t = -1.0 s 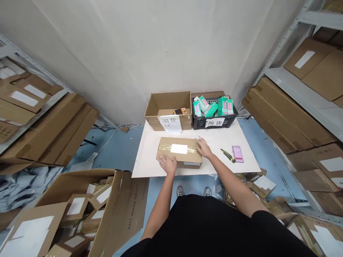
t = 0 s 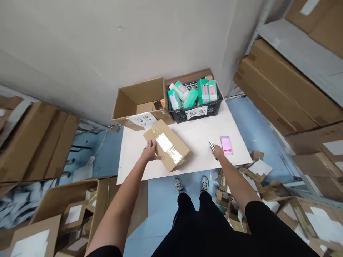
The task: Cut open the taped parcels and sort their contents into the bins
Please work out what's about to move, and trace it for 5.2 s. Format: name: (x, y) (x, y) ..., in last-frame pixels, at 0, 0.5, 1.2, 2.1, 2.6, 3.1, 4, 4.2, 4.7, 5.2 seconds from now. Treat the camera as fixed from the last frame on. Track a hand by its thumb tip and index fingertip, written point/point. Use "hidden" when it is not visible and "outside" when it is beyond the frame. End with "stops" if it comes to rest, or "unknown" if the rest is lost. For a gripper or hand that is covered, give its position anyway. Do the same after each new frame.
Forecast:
yellow and black utility knife: (213, 149) (161, 128) (159, 130) (183, 159) (195, 145) (199, 134) (202, 148) (206, 156) (199, 143) (173, 123)
left hand: (163, 158)/(155, 140) (167, 159)/(159, 140) (171, 156)/(163, 139) (162, 153)/(159, 142) (164, 154)/(166, 137) (176, 159)/(169, 146) (175, 159)/(169, 146) (176, 159)/(169, 146) (161, 142)/(159, 132) (158, 169)/(161, 162)
right hand: (210, 148)/(211, 145) (163, 131)/(160, 123) (159, 133)/(158, 127) (184, 166)/(181, 159) (186, 150)/(198, 141) (196, 132)/(203, 127) (200, 147)/(199, 143) (202, 153)/(202, 149) (189, 148)/(202, 140) (167, 127)/(174, 120)

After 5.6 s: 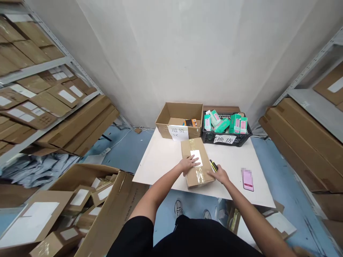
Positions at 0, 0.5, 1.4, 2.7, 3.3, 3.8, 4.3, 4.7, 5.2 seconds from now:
taped cardboard parcel: (197, 162) (194, 168) (193, 165) (192, 163) (196, 163) (176, 159) (177, 156) (172, 157) (177, 161)
yellow and black utility knife: (214, 167) (216, 148) (223, 168) (222, 166) (212, 162) (190, 164) (183, 157) (176, 161) (174, 141)
left hand: (187, 179)/(200, 164) (209, 182)/(200, 164) (208, 177)/(199, 160) (185, 158)/(181, 151) (188, 170)/(188, 161) (168, 166)/(167, 158) (170, 167)/(164, 158) (161, 162)/(170, 146) (173, 167)/(175, 147)
right hand: (208, 171)/(214, 168) (211, 156)/(216, 151) (219, 164)/(219, 160) (212, 166)/(222, 162) (210, 154)/(209, 158) (190, 156)/(191, 161) (179, 153)/(182, 156) (172, 156)/(174, 158) (174, 143)/(174, 138)

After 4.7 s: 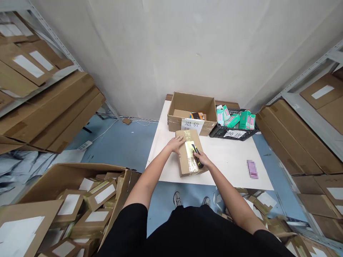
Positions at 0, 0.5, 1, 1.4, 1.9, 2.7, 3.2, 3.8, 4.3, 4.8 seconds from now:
taped cardboard parcel: (191, 152) (195, 156) (195, 155) (194, 156) (195, 156) (202, 153) (205, 153) (205, 153) (207, 152) (200, 149)
yellow and black utility knife: (197, 156) (190, 136) (191, 136) (190, 138) (199, 155) (228, 147) (233, 159) (232, 157) (231, 162) (227, 153)
left hand: (178, 158)/(185, 141) (193, 162)/(191, 142) (194, 161)/(190, 142) (192, 162)/(190, 142) (191, 161)/(190, 142) (205, 162)/(195, 150) (209, 163)/(201, 153) (208, 163)/(201, 152) (204, 153)/(201, 147) (200, 161)/(194, 154)
right hand: (193, 151)/(194, 153) (192, 137)/(190, 132) (192, 138)/(189, 133) (191, 141)/(189, 136) (201, 159)/(198, 154) (216, 153)/(225, 145) (232, 156)/(229, 151) (229, 155)/(226, 151) (227, 162)/(232, 157) unknown

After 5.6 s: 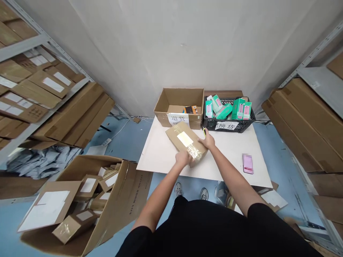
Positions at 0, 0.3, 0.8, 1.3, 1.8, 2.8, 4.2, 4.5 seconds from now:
taped cardboard parcel: (186, 143) (187, 142) (196, 148) (197, 149) (197, 149) (192, 147) (182, 145) (188, 148)
yellow and black utility knife: (205, 133) (216, 153) (226, 155) (226, 158) (226, 156) (230, 159) stops
left hand: (192, 156)/(187, 149) (186, 159)/(193, 142) (213, 164)/(205, 145) (212, 163)/(205, 145) (212, 163)/(204, 145) (198, 150)/(194, 140) (164, 149)/(164, 143) (179, 156)/(181, 152)
right hand: (199, 140)/(206, 129) (212, 155)/(217, 148) (224, 155)/(224, 149) (224, 157)/(222, 152) (222, 153)/(222, 148) (215, 154)/(218, 150) (193, 136)/(196, 133) (207, 143)/(212, 138)

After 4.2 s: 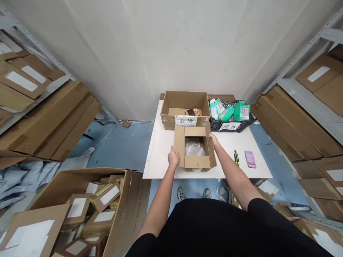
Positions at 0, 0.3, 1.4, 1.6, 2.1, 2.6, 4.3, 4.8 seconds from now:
taped cardboard parcel: (195, 147) (200, 149) (200, 151) (201, 151) (194, 149) (166, 143) (162, 145) (162, 145)
book with pink and white cover: hidden hidden (195, 147) (198, 145) (197, 141) hidden (207, 150) (214, 151)
translucent plastic wrap: (194, 148) (194, 148) (194, 148) (198, 150) (201, 148) hidden hidden (199, 155)
left hand: (177, 152)/(175, 146) (195, 158)/(195, 154) (195, 175)/(193, 173) (195, 172)/(193, 171) (188, 169)/(187, 167) (162, 163)/(162, 163) unknown
right hand: (205, 137)/(205, 134) (218, 143)/(221, 138) (192, 161)/(187, 152) (193, 158)/(189, 151) (201, 148)/(197, 138) unknown

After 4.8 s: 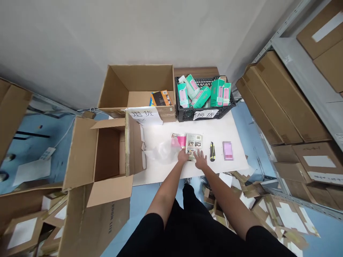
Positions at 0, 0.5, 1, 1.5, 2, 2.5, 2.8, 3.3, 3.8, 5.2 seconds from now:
book with pink and white cover: (190, 146) (193, 145) (186, 132) (184, 114) (183, 118) (179, 108) (176, 108) (158, 92) (155, 99) (155, 99)
translucent plastic wrap: (165, 151) (165, 151) (165, 151) (165, 151) (165, 151) (165, 151) (165, 151) (165, 151) (165, 151) (114, 143)
left hand: (190, 154)/(187, 150) (192, 154)/(190, 148) (181, 154)/(177, 138) (200, 150)/(190, 124) (173, 152)/(166, 120) (196, 144)/(184, 114) (176, 143)/(166, 112) (142, 107)/(136, 90) (128, 83)/(119, 67) (102, 181)/(95, 167)
right hand: (198, 163)/(194, 152) (197, 155)/(199, 145) (206, 150)/(204, 135) (192, 151)/(190, 132) (203, 143)/(199, 120) (194, 150)/(187, 123) (195, 128)/(199, 104) (169, 99)/(171, 89) (168, 88)/(171, 81) (110, 155)/(118, 149)

